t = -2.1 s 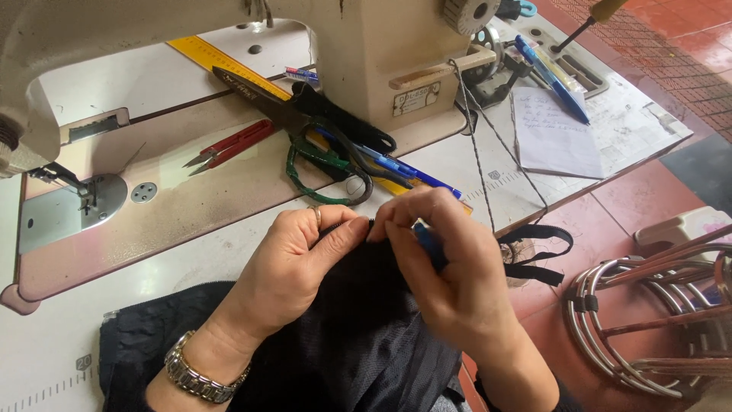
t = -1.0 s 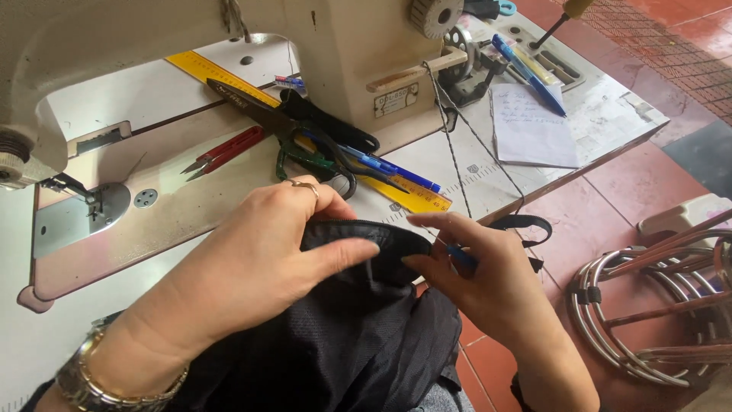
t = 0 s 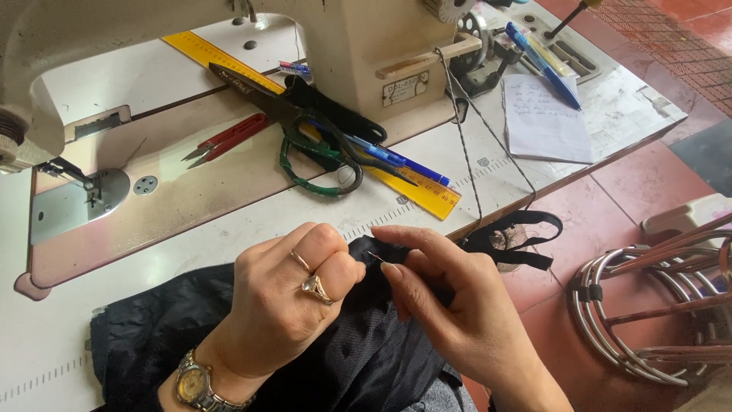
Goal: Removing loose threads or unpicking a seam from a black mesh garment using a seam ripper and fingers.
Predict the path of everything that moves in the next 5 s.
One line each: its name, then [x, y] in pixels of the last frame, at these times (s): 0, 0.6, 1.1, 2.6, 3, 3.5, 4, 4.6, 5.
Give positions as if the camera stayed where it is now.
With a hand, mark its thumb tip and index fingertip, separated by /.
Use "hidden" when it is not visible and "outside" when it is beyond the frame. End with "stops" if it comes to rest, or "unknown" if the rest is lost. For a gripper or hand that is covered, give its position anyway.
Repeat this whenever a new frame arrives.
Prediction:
black mesh garment with zipper: [349, 343] [346, 342] [345, 341] [336, 336] stops
blue-handled seam ripper: [403, 271] [465, 245] [429, 241] [439, 250] [404, 266] [404, 259] [416, 254] [408, 256] [446, 246]
left hand: [361, 245]/[341, 280] [358, 241]/[329, 287] [357, 244]/[329, 283] [341, 243]/[324, 278] [344, 245]/[328, 274] [340, 243]/[329, 275] [344, 248]/[332, 272] [344, 247]/[332, 274] [346, 248]/[325, 281]
right hand: [386, 271]/[369, 237] [441, 216]/[417, 211] [385, 246]/[398, 257] [413, 229]/[389, 217] [387, 263]/[369, 237] [384, 258]/[368, 239] [399, 255]/[378, 237] [386, 253]/[370, 244] [417, 224]/[391, 222]

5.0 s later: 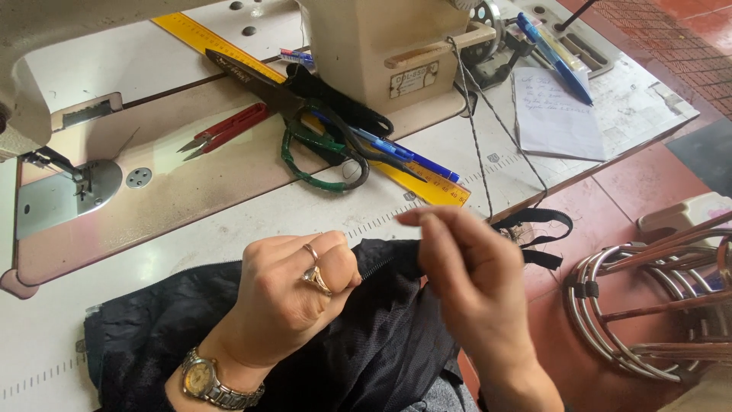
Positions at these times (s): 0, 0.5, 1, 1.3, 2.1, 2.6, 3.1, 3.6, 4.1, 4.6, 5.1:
black mesh garment with zipper: [345, 341] [346, 337] [345, 337] [346, 337] [353, 356] [344, 343] [335, 346] [338, 346] [343, 338] [339, 341] [340, 348]
blue-handled seam ripper: [457, 246] [426, 260] [435, 253] [431, 254] [446, 234] [561, 239] [404, 259] [444, 242] [577, 232] [481, 257] [416, 259]
left hand: [352, 247]/[331, 282] [350, 245]/[338, 276] [350, 244]/[336, 278] [351, 245]/[338, 279] [341, 267]/[332, 312] [343, 250]/[344, 274] [358, 250]/[341, 263] [347, 255]/[343, 266] [341, 253]/[336, 261] [362, 223]/[361, 258] [367, 223]/[369, 269]
right hand: [428, 223]/[400, 220] [408, 261]/[383, 237] [409, 250]/[384, 244] [399, 251]/[387, 243] [408, 236]/[406, 232] [520, 229]/[517, 224] [363, 275]/[349, 249] [401, 248]/[412, 252] [519, 232]/[531, 227] [464, 233]/[415, 225] [372, 250]/[383, 248]

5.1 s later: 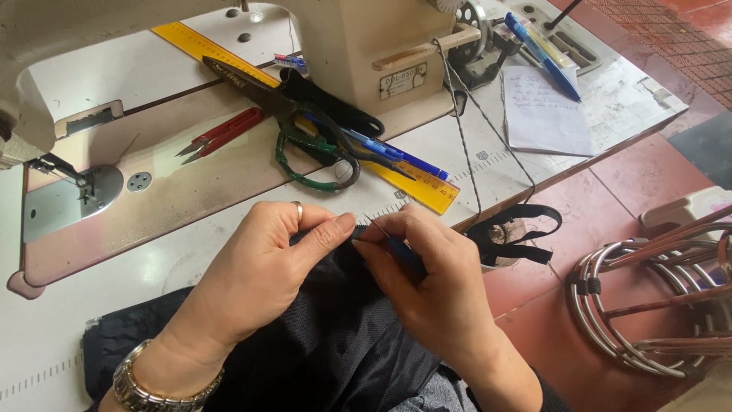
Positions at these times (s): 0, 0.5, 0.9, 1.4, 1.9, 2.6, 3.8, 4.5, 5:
blue-handled seam ripper: [403, 252] [450, 238] [389, 263] [387, 252] [403, 251] [395, 253] [444, 236] [420, 226] [419, 228]
left hand: [357, 219]/[360, 263] [346, 214]/[293, 256] [351, 213]/[308, 262] [349, 213]/[305, 262] [355, 213]/[300, 257] [355, 215]/[300, 260] [361, 223]/[313, 265] [353, 245]/[363, 231] [360, 249]/[356, 222]
right hand: [361, 244]/[371, 242] [422, 226]/[423, 237] [376, 259]/[362, 236] [374, 254]/[360, 237] [385, 240]/[366, 234] [381, 254]/[368, 235] [415, 221]/[402, 219] [391, 222]/[390, 239] [392, 224]/[396, 243]

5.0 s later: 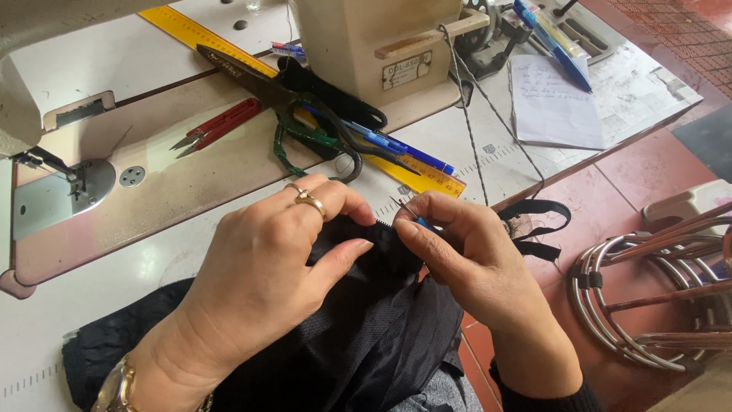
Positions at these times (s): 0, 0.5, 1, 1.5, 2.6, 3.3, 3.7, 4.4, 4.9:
blue-handled seam ripper: [424, 225] [421, 232] [428, 220] [451, 243] [408, 247] [423, 246] [491, 227] [409, 248] [411, 247]
left hand: [363, 248]/[359, 220] [360, 235]/[356, 235] [369, 242]/[362, 192] [319, 220]/[357, 215] [363, 206]/[371, 233] [372, 210]/[396, 237] [355, 208]/[369, 236] [356, 208]/[372, 236] [355, 208]/[378, 236]
right hand: [396, 222]/[400, 241] [391, 231]/[399, 248] [402, 211]/[385, 220] [417, 246]/[406, 241] [396, 247]/[384, 208] [369, 243]/[371, 208] [446, 211]/[462, 231] [396, 245]/[388, 205] [397, 246]/[387, 208]

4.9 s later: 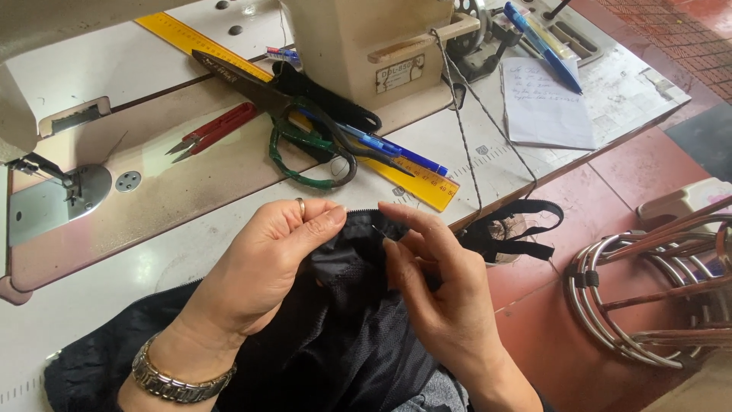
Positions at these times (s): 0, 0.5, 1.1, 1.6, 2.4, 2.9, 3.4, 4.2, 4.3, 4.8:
black mesh garment with zipper: [326, 326] [328, 326] [330, 324] [330, 324] [332, 323] [331, 324] [339, 333] [343, 346] [342, 347] [348, 350]
blue-handled seam ripper: [404, 248] [414, 236] [429, 249] [410, 249] [431, 238] [446, 236] [547, 236] [445, 273] [422, 275] [421, 264]
left hand: [348, 211]/[372, 238] [357, 212]/[368, 248] [349, 211]/[371, 239] [350, 209]/[364, 243] [350, 212]/[344, 252] [354, 212]/[342, 256] [323, 220]/[319, 255] [344, 254]/[336, 281] [352, 255]/[340, 281] [360, 255]/[343, 286]
right hand: [391, 247]/[380, 210] [400, 229]/[385, 203] [412, 241]/[402, 212] [395, 246]/[385, 214] [385, 241]/[391, 193] [401, 230]/[417, 229] [495, 237]/[499, 211] [418, 264]/[384, 238] [396, 276]/[369, 243] [391, 255]/[371, 250]

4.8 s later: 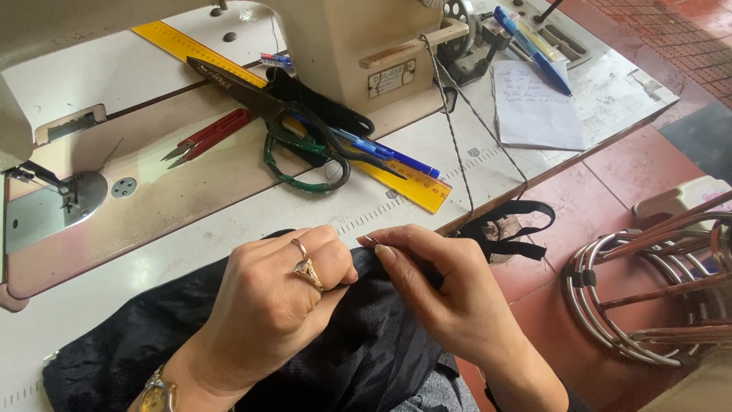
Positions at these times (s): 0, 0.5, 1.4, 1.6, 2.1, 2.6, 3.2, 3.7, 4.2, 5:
black mesh garment with zipper: [343, 346] [341, 350] [341, 349] [343, 349] [330, 337] [333, 336] [323, 347] [322, 339] [309, 344] [316, 343]
blue-handled seam ripper: [414, 261] [452, 222] [434, 235] [412, 250] [567, 210] [558, 215] [415, 280] [398, 274] [380, 267] [410, 263]
left hand: [354, 253]/[337, 283] [348, 259]/[334, 291] [347, 262]/[330, 294] [343, 274]/[327, 300] [289, 224]/[241, 249] [273, 247]/[284, 240] [299, 268]/[314, 246] [326, 224]/[277, 268] [331, 226]/[327, 281] [332, 227]/[283, 275]
right hand: [384, 252]/[365, 248] [413, 221]/[418, 228] [389, 259]/[407, 257] [372, 255]/[380, 267] [505, 210]/[511, 202] [511, 218]/[531, 233] [373, 278]/[377, 286] [454, 195]/[406, 196] [365, 265]/[360, 230] [365, 256]/[373, 242]

